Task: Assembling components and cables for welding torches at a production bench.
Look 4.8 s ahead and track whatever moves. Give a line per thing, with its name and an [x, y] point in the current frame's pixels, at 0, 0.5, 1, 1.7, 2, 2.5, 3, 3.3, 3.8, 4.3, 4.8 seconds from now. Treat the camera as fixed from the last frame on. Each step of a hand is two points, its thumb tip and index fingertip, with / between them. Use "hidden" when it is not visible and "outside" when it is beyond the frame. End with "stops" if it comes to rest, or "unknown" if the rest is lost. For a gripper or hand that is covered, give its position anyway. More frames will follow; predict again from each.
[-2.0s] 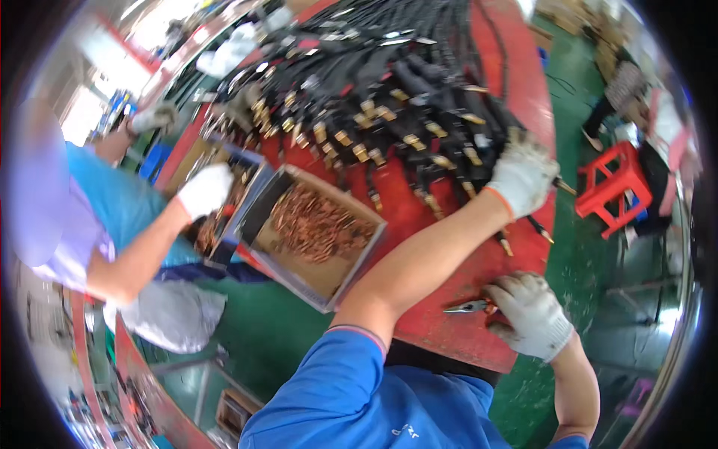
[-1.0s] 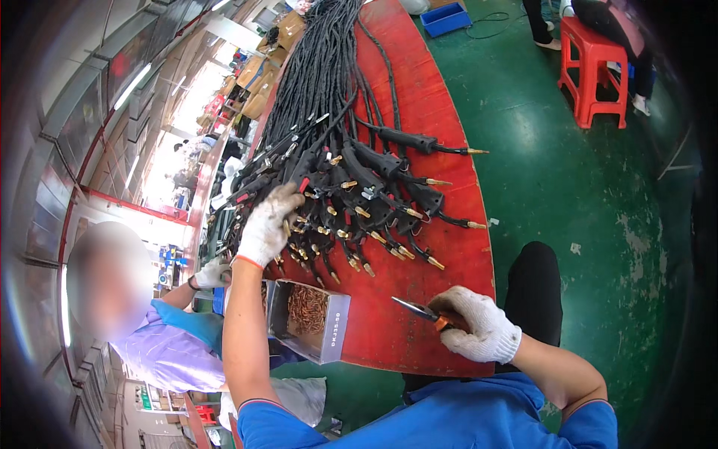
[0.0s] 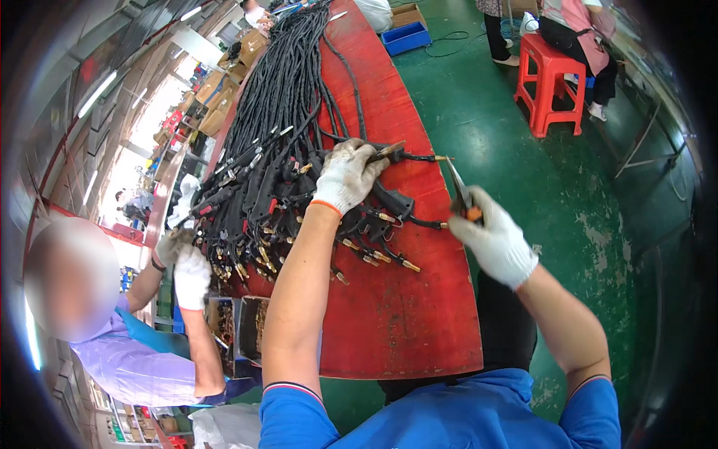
orange-handled needle-nose pliers: [467, 202] [435, 157] [432, 154] [426, 153] [421, 147] [410, 146] [421, 272] [401, 321] [410, 316] stops
black welding torch with brass tip: [353, 163] [359, 165] [364, 167] [361, 168] [358, 170] stops
left hand: [384, 165]/[374, 158] [396, 164]/[386, 155] [401, 162]/[389, 153] [397, 163]/[384, 158] [394, 164]/[381, 160] [391, 170]/[380, 164] [393, 169]/[381, 161] [392, 168]/[379, 163] [394, 167]/[381, 161] [395, 165]/[381, 159] [396, 167]/[384, 165]
right hand: [452, 223]/[452, 213] [445, 176]/[444, 172] [438, 171]/[441, 170] [425, 169]/[436, 158] [427, 157]/[421, 143] [417, 133]/[405, 129] [446, 284]/[434, 257] [417, 331]/[415, 308] [401, 142]/[425, 166] [402, 151]/[420, 147] [406, 153]/[420, 162]

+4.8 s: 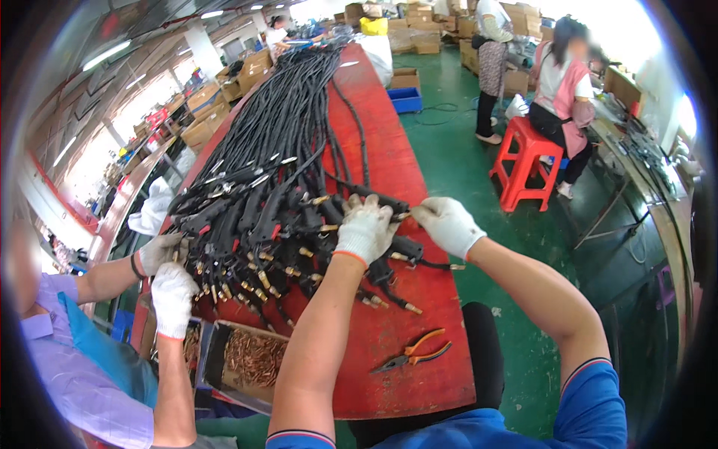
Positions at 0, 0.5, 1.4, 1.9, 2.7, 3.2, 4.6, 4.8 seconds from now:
right hand: [413, 209]/[421, 219] [413, 224]/[417, 215] [407, 214]/[418, 224] stops

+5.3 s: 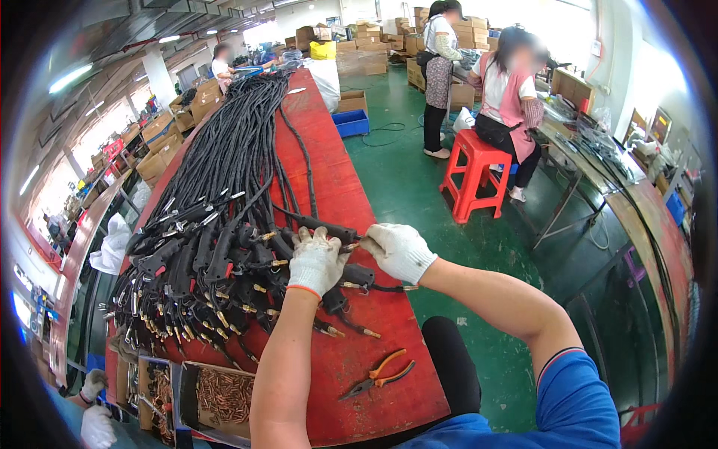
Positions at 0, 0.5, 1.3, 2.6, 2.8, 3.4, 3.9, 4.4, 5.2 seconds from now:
orange-handled needle-nose pliers: [376, 378] [376, 378] [376, 378] [376, 378] [376, 378] [376, 378] [368, 385] [440, 361] [461, 339]
black welding torch with brass tip: [312, 255] [311, 256] [311, 255] [305, 259] [324, 243] [305, 249] [304, 251] [301, 242] [301, 242]
black welding torch with brass tip: [338, 232] [338, 232] [338, 232] [338, 232] [338, 232] [338, 232] [338, 232] [341, 229] [324, 215]
left hand: [345, 253]/[331, 248] [344, 253]/[330, 248] [345, 252]/[331, 247] [344, 254]/[330, 250] [355, 249]/[341, 241] [343, 253]/[330, 246] [344, 258]/[329, 249] [364, 245]/[352, 233] [349, 221]/[339, 217]
right hand: [363, 243]/[373, 243] [364, 247]/[368, 241] [362, 242]/[372, 242] [374, 297]/[374, 290] [396, 296]/[393, 288] [286, 349]/[286, 325] [394, 394]/[378, 375] [448, 374]/[426, 356] [450, 352]/[447, 334]

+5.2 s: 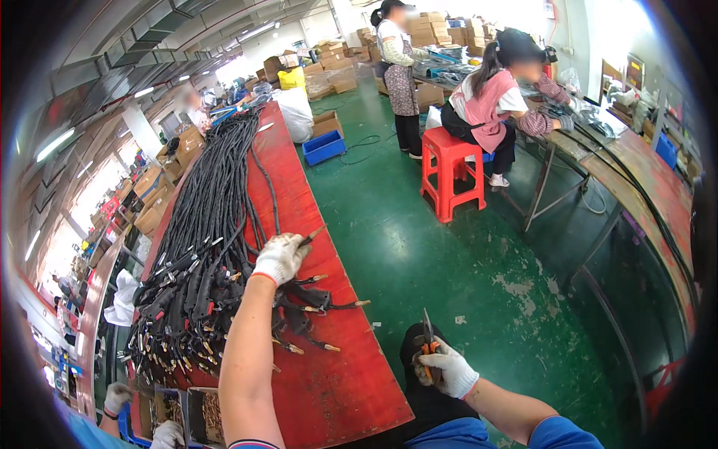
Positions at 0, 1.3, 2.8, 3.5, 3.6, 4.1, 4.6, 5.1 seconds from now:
orange-handled needle-nose pliers: [430, 345] [357, 253] [348, 245] [334, 236] [330, 238] [319, 242] [334, 239] [344, 243]
black welding torch with brass tip: [283, 249] [293, 260] [289, 262] [282, 267] stops
left hand: [307, 250]/[300, 247] [324, 256]/[314, 253] [318, 257]/[310, 255] [312, 263]/[304, 260] [309, 265]/[300, 261] [305, 269]/[298, 264] [310, 266]/[302, 262] [312, 264]/[304, 260]
right hand: [420, 359]/[417, 341] [352, 268]/[357, 264] [344, 258]/[352, 247] [339, 235]/[325, 228] [334, 234]/[320, 228] [325, 232]/[313, 229] [340, 238]/[325, 229] [345, 252]/[342, 240]

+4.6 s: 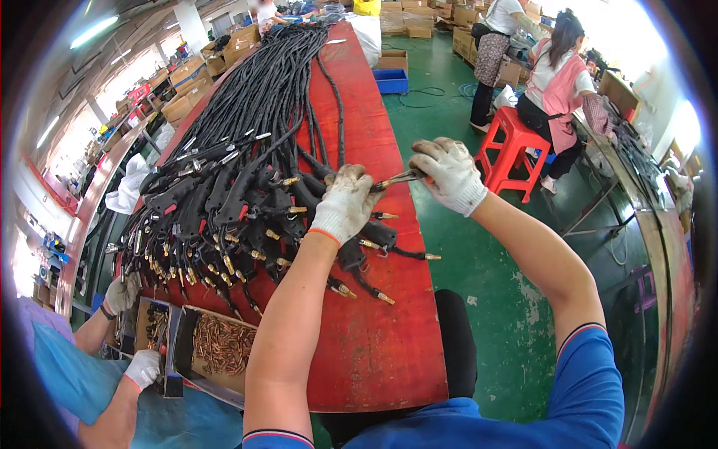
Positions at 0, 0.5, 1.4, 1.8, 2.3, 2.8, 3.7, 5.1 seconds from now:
orange-handled needle-nose pliers: [416, 174] [422, 183] [378, 340] [393, 336] stops
right hand: [423, 176]/[413, 160] [423, 193]/[423, 179] [380, 357]/[387, 328] [401, 185]/[411, 201] [397, 177]/[404, 191] [402, 176]/[413, 185] [407, 183]/[418, 192] [431, 174]/[431, 172]

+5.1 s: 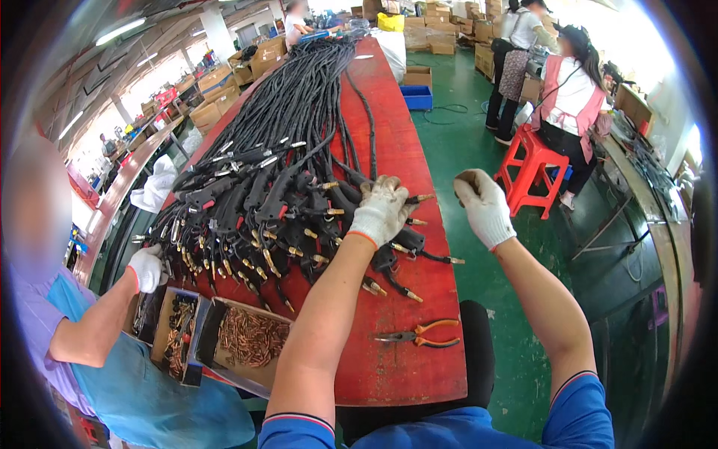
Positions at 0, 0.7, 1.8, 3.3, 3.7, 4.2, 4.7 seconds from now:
left hand: [407, 207]/[400, 199] [386, 343]/[392, 319] [358, 393]/[356, 389] [379, 376]/[359, 352] [402, 365]/[380, 343] [408, 351]/[383, 333] [415, 346]/[391, 332]
right hand: [456, 185]/[455, 183] [393, 333]/[400, 331] [409, 361]/[410, 337] [475, 329]/[474, 304] [531, 280]/[526, 267] [460, 329]/[436, 311] [462, 348]/[426, 328]

